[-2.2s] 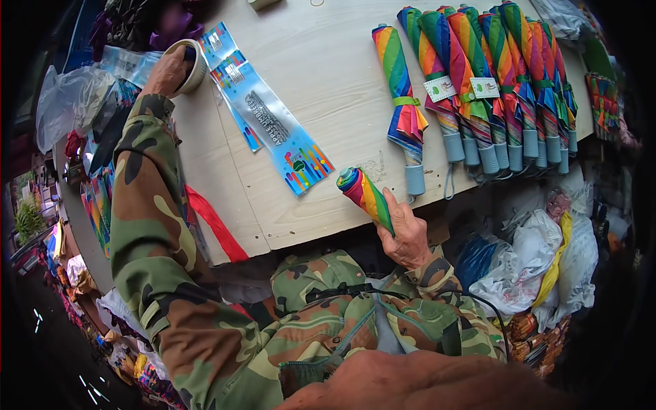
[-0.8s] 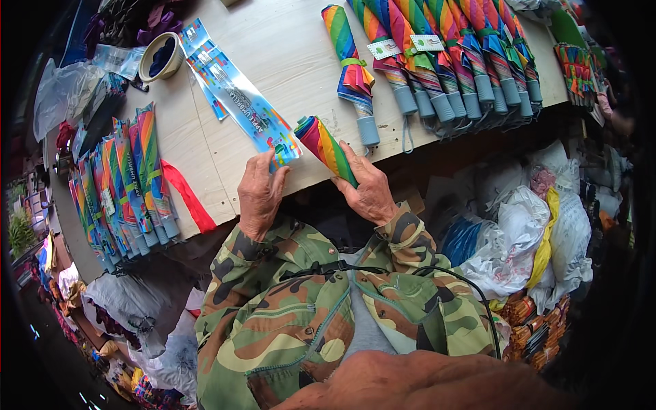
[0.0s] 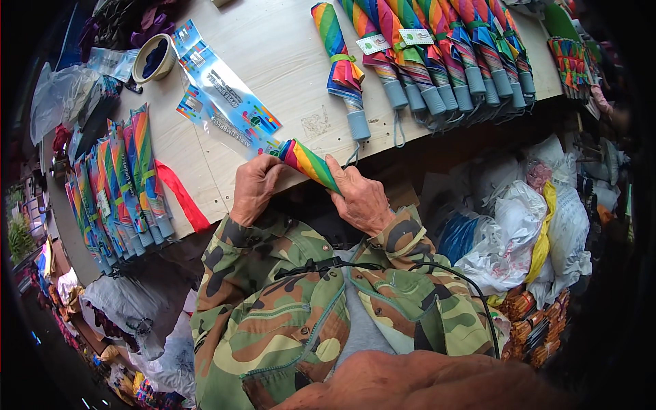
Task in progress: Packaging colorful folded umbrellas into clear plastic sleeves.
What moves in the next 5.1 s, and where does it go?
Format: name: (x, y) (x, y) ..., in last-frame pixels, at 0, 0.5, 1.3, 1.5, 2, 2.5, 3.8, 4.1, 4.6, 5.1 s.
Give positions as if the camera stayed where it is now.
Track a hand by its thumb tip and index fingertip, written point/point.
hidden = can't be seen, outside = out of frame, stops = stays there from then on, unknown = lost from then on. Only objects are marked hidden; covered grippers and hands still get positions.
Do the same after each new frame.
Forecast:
folded rainbow umbrella: (322, 174) (325, 185) (320, 189) (314, 190) (314, 199) (318, 201) (294, 195) (304, 197) (292, 208) (291, 209)
clear printed plastic sleeve: (230, 128) (228, 129) (224, 129) (219, 129) (224, 130) (236, 132) (244, 118) (234, 124) (202, 155) (203, 158)
left hand: (278, 165)/(276, 163) (273, 161)/(277, 163) (268, 158)/(261, 161) (258, 162)/(246, 160) (254, 158)/(276, 147) (256, 162)/(288, 143) (258, 155)/(263, 144) (269, 165)/(280, 147) (233, 156)/(244, 154) (235, 162)/(249, 154)
right hand: (334, 195)/(328, 155) (342, 193)/(321, 168) (334, 197)/(317, 170) (330, 198)/(314, 171) (312, 213)/(302, 192) (318, 206)/(312, 208) (289, 207)/(287, 179) (288, 211)/(282, 198) (326, 185)/(330, 196) (296, 195)/(286, 191)

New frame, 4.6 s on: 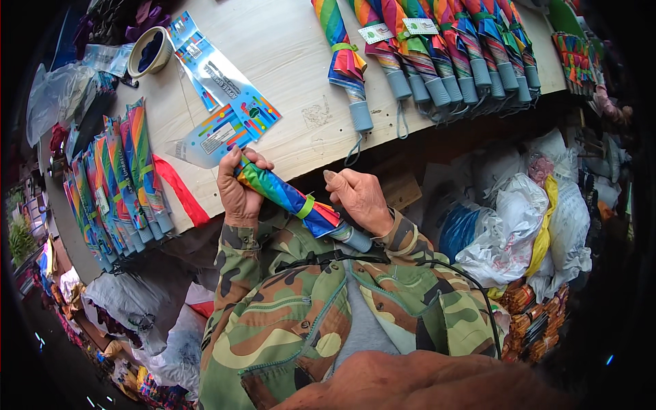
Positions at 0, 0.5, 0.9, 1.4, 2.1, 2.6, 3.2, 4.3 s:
folded rainbow umbrella: (293, 201) (292, 202) (283, 196) (288, 200) (281, 199) (249, 164) (224, 161) (91, 202)
clear printed plastic sleeve: (200, 149) (202, 152) (207, 160) (209, 141) (219, 135) (196, 130) (194, 143) (88, 194)
left hand: (232, 150)/(243, 147) (234, 155)/(249, 147) (253, 157)/(254, 146) (242, 159)/(255, 145) (266, 174)/(280, 155) (229, 149)/(241, 133) (202, 149)/(229, 139) (107, 219)/(90, 224)
right hand: (327, 177)/(331, 188) (296, 187)/(287, 184) (288, 201)/(285, 177) (302, 176)/(304, 183) (271, 187)/(273, 183) (293, 214)/(301, 181) (275, 208)/(287, 176) (337, 129)/(348, 115)

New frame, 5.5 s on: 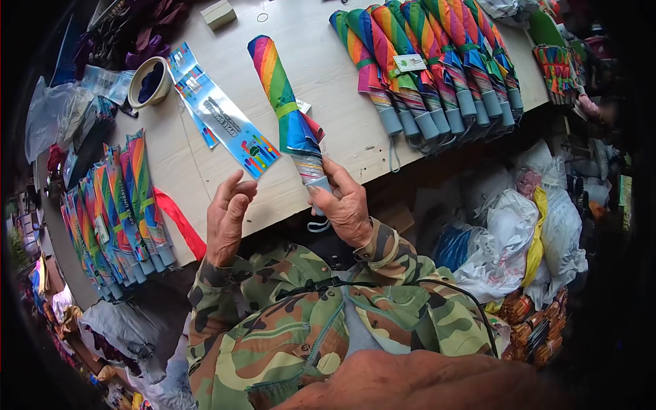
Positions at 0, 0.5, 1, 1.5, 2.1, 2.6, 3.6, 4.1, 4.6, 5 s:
folded rainbow umbrella: (290, 118) (324, 162) (320, 160) (316, 206) (326, 191) (329, 190) (333, 191) (333, 189) (342, 205) (349, 219)
clear printed plastic sleeve: (223, 119) (223, 119) (223, 119) (223, 119) (222, 118) (219, 116) (220, 117) (255, 173) stops
left hand: (241, 196)/(244, 174) (313, 215)/(300, 200) (312, 212)/(305, 201) (305, 218)/(271, 156) (264, 161)/(251, 151) (255, 168)/(254, 157) (252, 173)/(252, 161) (58, 186)/(254, 9) (385, 333)/(459, 213) outside/(464, 192)
right hand: (310, 190)/(314, 160) (345, 96)/(327, 88) (312, 112)/(321, 99) (301, 223)/(294, 211) (320, 204)/(323, 187) (322, 203)/(324, 188) (322, 205)/(325, 185) (321, 203)/(326, 181) (320, 206)/(325, 185) (322, 199)/(328, 181)

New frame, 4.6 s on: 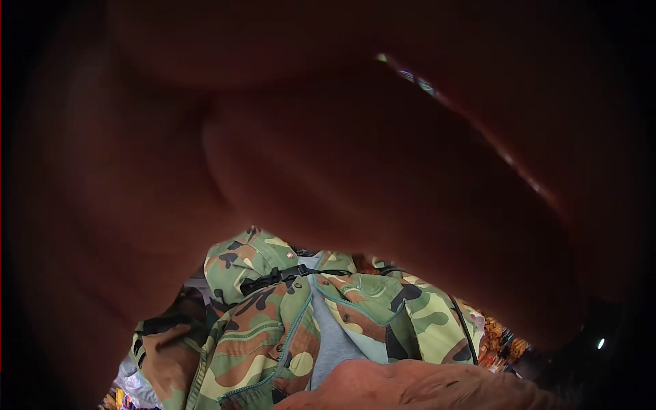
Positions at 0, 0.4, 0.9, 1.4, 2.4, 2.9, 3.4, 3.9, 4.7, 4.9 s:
folded rainbow umbrella: (310, 183) (316, 197) (307, 164) (300, 165) (300, 167) (300, 169) (290, 168) (290, 168) (270, 177) (261, 185)
clear printed plastic sleeve: (192, 118) (192, 118) (192, 118) (188, 95) (192, 95) (196, 100) (198, 102) (193, 105) (184, 112) (182, 112)
left hand: (338, 319)/(433, 184) outside/(433, 122) outside/(528, 230) (221, 157)/(218, 136) (232, 153)/(228, 145) (238, 153)/(233, 152) (232, 145)/(236, 147) (230, 142)/(236, 146) (217, 140)/(203, 142) (215, 139)/(223, 133)
right hand: (286, 183)/(294, 163) (289, 176)/(297, 158) (293, 177)/(300, 164) (287, 180)/(294, 163) (286, 184)/(296, 165) (287, 186)/(294, 160) (293, 188)/(286, 144) (300, 177)/(277, 152) (287, 188)/(268, 161) (280, 198)/(263, 165)

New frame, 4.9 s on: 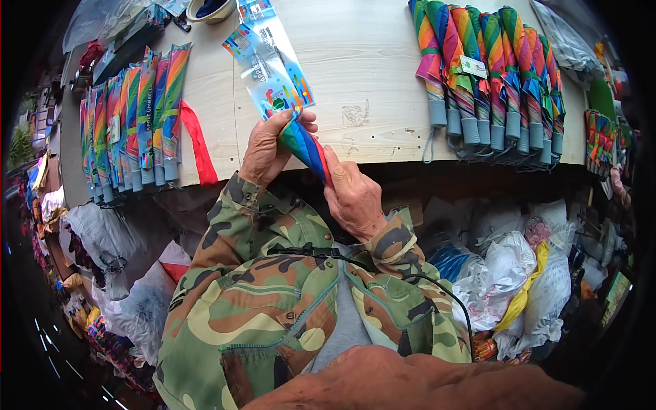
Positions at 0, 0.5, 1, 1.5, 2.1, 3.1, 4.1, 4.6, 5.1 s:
folded rainbow umbrella: (320, 164) (334, 171) (316, 169) (313, 170) (296, 162) (287, 105) (235, 99) (182, 116) (377, 157)
clear printed plastic sleeve: (262, 72) (289, 65) (284, 83) (276, 90) (264, 88) (269, 79) (227, 82) (174, 105) (382, 128)
left hand: (289, 107)/(296, 104) (292, 122)/(337, 111) (318, 126)/(320, 130) (311, 135)/(312, 129) (273, 105)/(292, 108) (318, 127)/(327, 124) (260, 131)/(265, 122) (212, 143)/(216, 134) (355, 253)/(372, 233)
right hand: (334, 181)/(329, 146) (335, 174)/(323, 172) (322, 167)/(325, 151) (310, 184)/(330, 154) (303, 183)/(310, 154) (314, 168)/(338, 131) (272, 153)/(285, 119) (356, 130)/(345, 143) (357, 141)/(350, 152)

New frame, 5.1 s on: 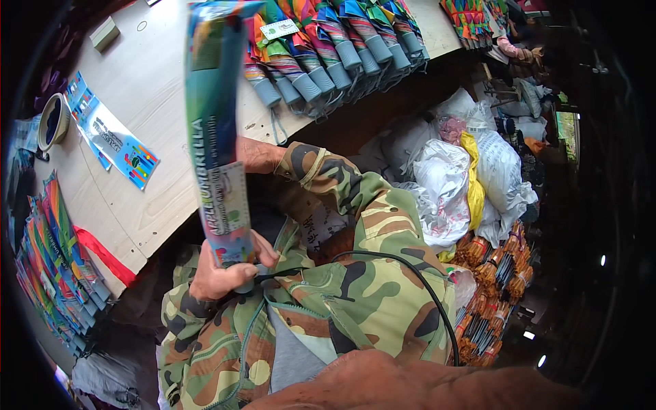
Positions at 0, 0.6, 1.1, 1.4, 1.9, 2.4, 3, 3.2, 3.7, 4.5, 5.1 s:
folded rainbow umbrella: (221, 174) (358, 182) (336, 155) (328, 149) (320, 139) (341, 153) (217, 175) (166, 170) (211, 161) (82, 265) hidden
clear printed plastic sleeve: (218, 143) (364, 163) (339, 138) (330, 131) (322, 125) (344, 140) (218, 160) (160, 154) (205, 145) (73, 263) hidden
left hand: (255, 272)/(263, 242) (348, 273)/(365, 228) (335, 246)/(355, 210) (325, 217)/(350, 193) (321, 199)/(342, 197) (338, 219)/(350, 218) (232, 253)/(240, 244) (207, 243)/(211, 233) (244, 240)/(237, 211) (48, 245)/(56, 245) unknown
right hand: (208, 168)/(211, 181) (216, 167)/(217, 177) (350, 260)/(353, 257) (354, 298)/(347, 301) (155, 275)/(146, 266) unknown

